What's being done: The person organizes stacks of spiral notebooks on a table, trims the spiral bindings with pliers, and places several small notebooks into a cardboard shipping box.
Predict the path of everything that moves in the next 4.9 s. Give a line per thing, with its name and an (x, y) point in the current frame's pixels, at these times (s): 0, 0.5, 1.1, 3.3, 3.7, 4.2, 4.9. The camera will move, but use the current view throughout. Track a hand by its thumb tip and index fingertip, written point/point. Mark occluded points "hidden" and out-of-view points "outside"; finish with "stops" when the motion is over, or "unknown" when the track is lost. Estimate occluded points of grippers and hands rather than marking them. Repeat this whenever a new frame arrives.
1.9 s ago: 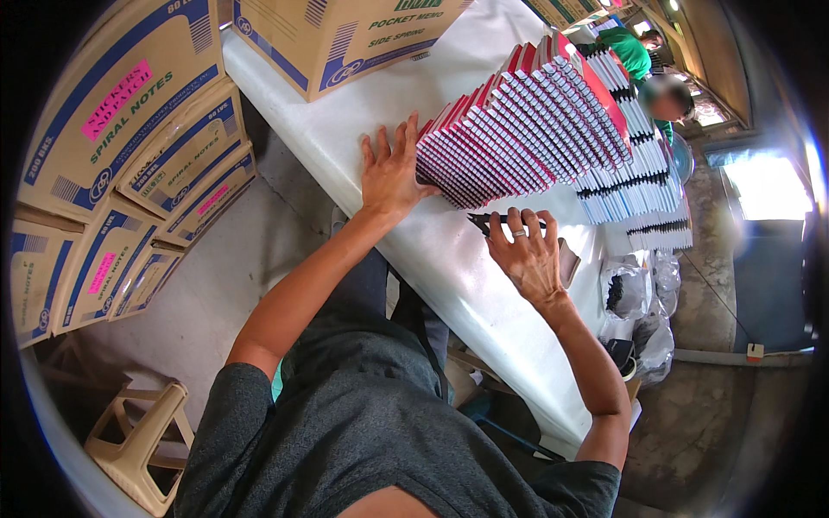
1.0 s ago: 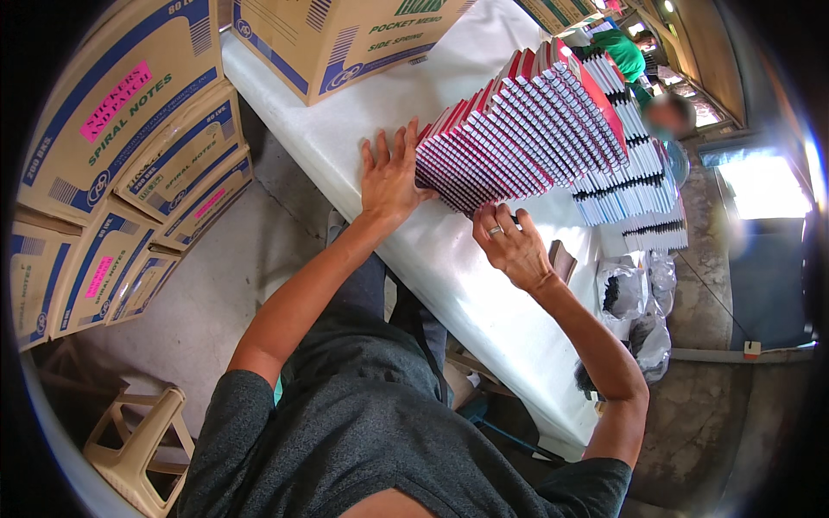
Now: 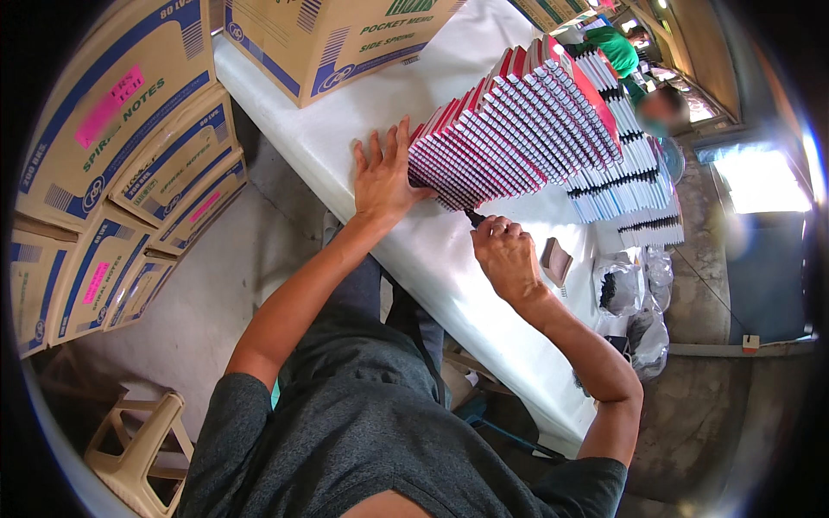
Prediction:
blue-handled pliers: (482, 223) (493, 220) (494, 220) (503, 215) (505, 215) (514, 209) (521, 206)
left hand: (431, 194)/(403, 117) (438, 194)/(402, 116) (442, 191)/(397, 113) (460, 190)/(418, 111) (463, 188)/(418, 111) (468, 187)/(426, 105) (474, 186)/(435, 102)
right hand: (497, 243)/(500, 229) (510, 232)/(496, 216) (508, 234)/(500, 215) (520, 232)/(516, 209) (518, 234)/(517, 219) (528, 226)/(520, 209) (535, 224)/(523, 202)

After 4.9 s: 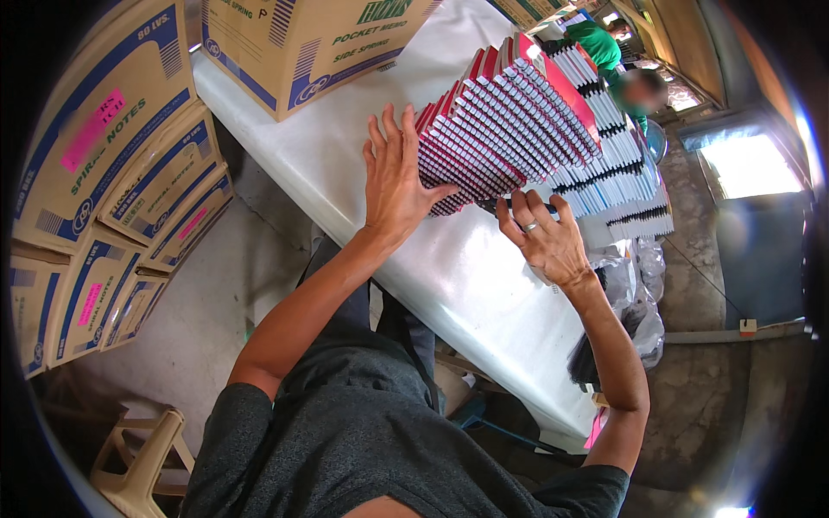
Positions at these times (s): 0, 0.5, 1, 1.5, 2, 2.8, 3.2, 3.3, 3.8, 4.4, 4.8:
blue-handled pliers: (500, 206) (504, 210) (495, 208) (511, 208) (526, 200) (525, 198) (529, 204) (537, 205) (528, 200) (540, 192) (538, 196)
left hand: (453, 188)/(406, 107) (460, 188)/(412, 102) (455, 184)/(410, 99) (466, 184)/(418, 96) (471, 180)/(419, 92) (475, 178)/(423, 86) (476, 177)/(419, 84) (483, 175)/(425, 77) (481, 166)/(433, 69) unknown
right hand: (516, 223)/(502, 201) (526, 227)/(513, 202) (510, 233)/(516, 212) (525, 225)/(526, 205) (543, 221)/(530, 197) (546, 219)/(531, 196) (549, 222)/(543, 201) (556, 221)/(546, 197) (545, 226)/(547, 206) (562, 212)/(545, 191) (555, 220)/(555, 199)

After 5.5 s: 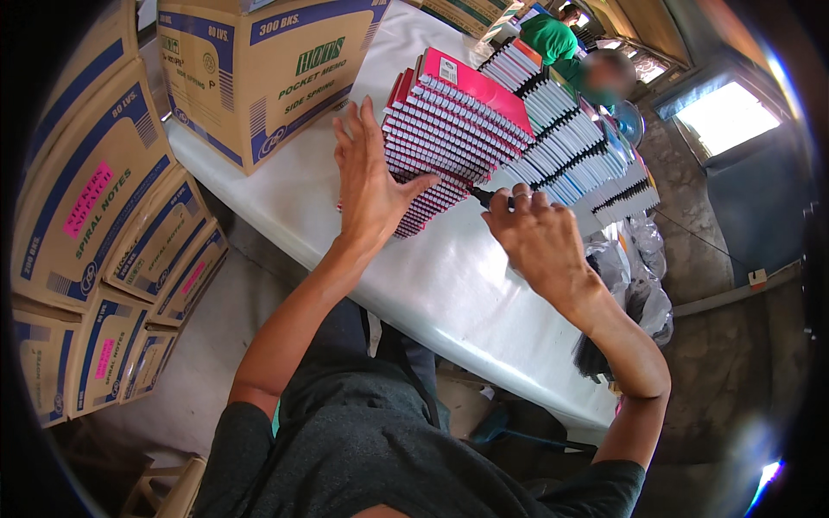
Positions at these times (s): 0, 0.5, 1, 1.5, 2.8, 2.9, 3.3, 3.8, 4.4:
blue-handled pliers: (490, 198) (507, 190) (503, 191) (511, 180) (519, 168) (519, 168) (523, 182) (520, 171) (525, 158)
left hand: (435, 175)/(365, 98) (497, 126)/(507, 91) (492, 122)/(495, 93) stops
right hand: (518, 220)/(512, 200) (537, 205)/(514, 187) (528, 214)/(523, 189) (542, 198)/(519, 178) (554, 179)/(530, 162) (552, 181)/(535, 167) (553, 189)/(538, 171) (545, 183)/(540, 170) (554, 173)/(534, 156)

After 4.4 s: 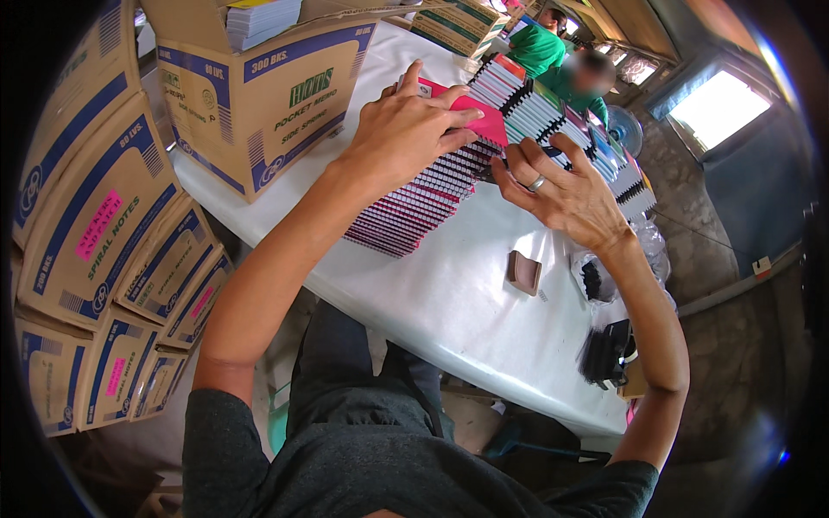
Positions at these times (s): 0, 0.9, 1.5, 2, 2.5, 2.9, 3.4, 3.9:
blue-handled pliers: (500, 171) (511, 167) (504, 172) (518, 163) (520, 178) (522, 168) (521, 157) (527, 158)
left hand: (468, 140)/(469, 115) (449, 164)/(475, 109) (454, 162)/(475, 111) (458, 159)/(472, 114) (458, 155)/(471, 112) (459, 155)/(475, 113) (460, 144)/(473, 113) (463, 143)/(473, 115)
right hand: (531, 182)/(508, 168) (547, 176)/(522, 156) (538, 187)/(524, 171) (556, 168)/(530, 152) (552, 190)/(542, 172) (555, 177)/(541, 166) (559, 165)/(537, 149) (555, 177)/(546, 151)

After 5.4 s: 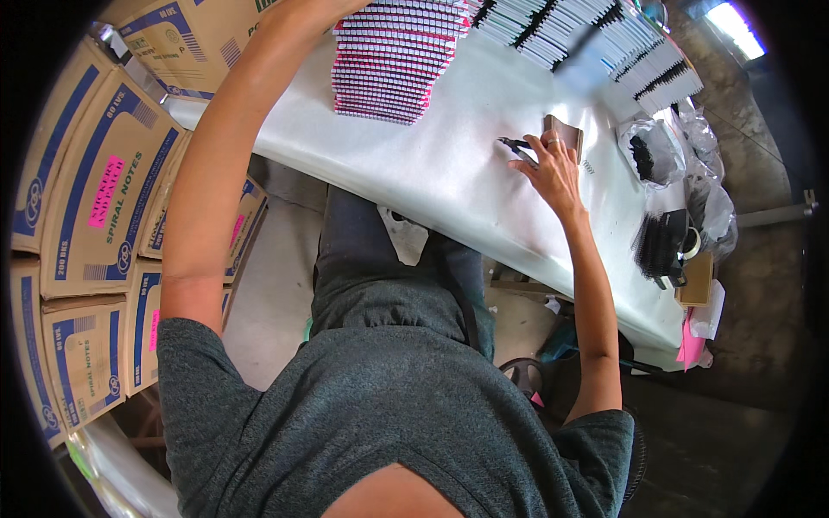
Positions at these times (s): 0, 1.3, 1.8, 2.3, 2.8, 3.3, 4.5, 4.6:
blue-handled pliers: (521, 148) (531, 164) stops
stack of pink spiral notebooks: (392, 58) (412, 35) (402, 4) outside outside outside outside outside
left hand: outside (372, 88)/(369, 90) (355, 28)/(378, 39) outside outside outside unknown
right hand: (511, 162)/(529, 138) (438, 65)/(417, 76) (431, 48)/(404, 65) (430, 10)/(409, 27) (395, 15)/(425, 12) (415, 40)/(432, 20) outside outside

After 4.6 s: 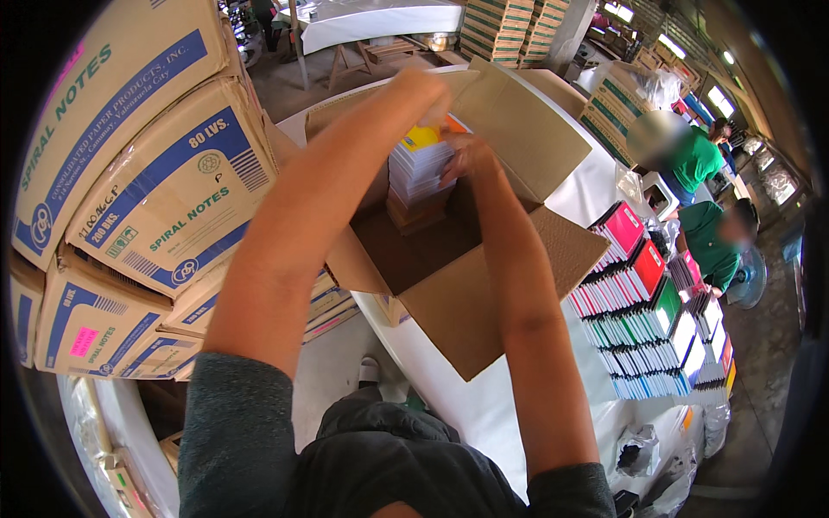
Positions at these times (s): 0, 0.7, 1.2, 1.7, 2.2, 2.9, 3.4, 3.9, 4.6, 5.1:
small stack of yellow-orange notebooks: (427, 145) (438, 145) (440, 140) (441, 139) (561, 188) (569, 402) (549, 388) stops
left hand: (417, 123)/(418, 119) (368, 160)/(370, 159) (397, 166)/(396, 161) (393, 172)/(398, 164) (387, 153)/(405, 148) (407, 170)/(419, 147) (421, 145)/(420, 128) (405, 167)/(428, 144) (399, 176)/(425, 157) (422, 182)/(452, 160)
right hand: (437, 117)/(447, 140) (443, 121)/(441, 142) (447, 120)/(441, 148) (440, 120)/(443, 137) (584, 184)/(565, 178) (569, 400)/(557, 401) (519, 178)/(508, 183) (430, 148)/(438, 158) (429, 142)/(426, 150) (449, 146)/(449, 151)

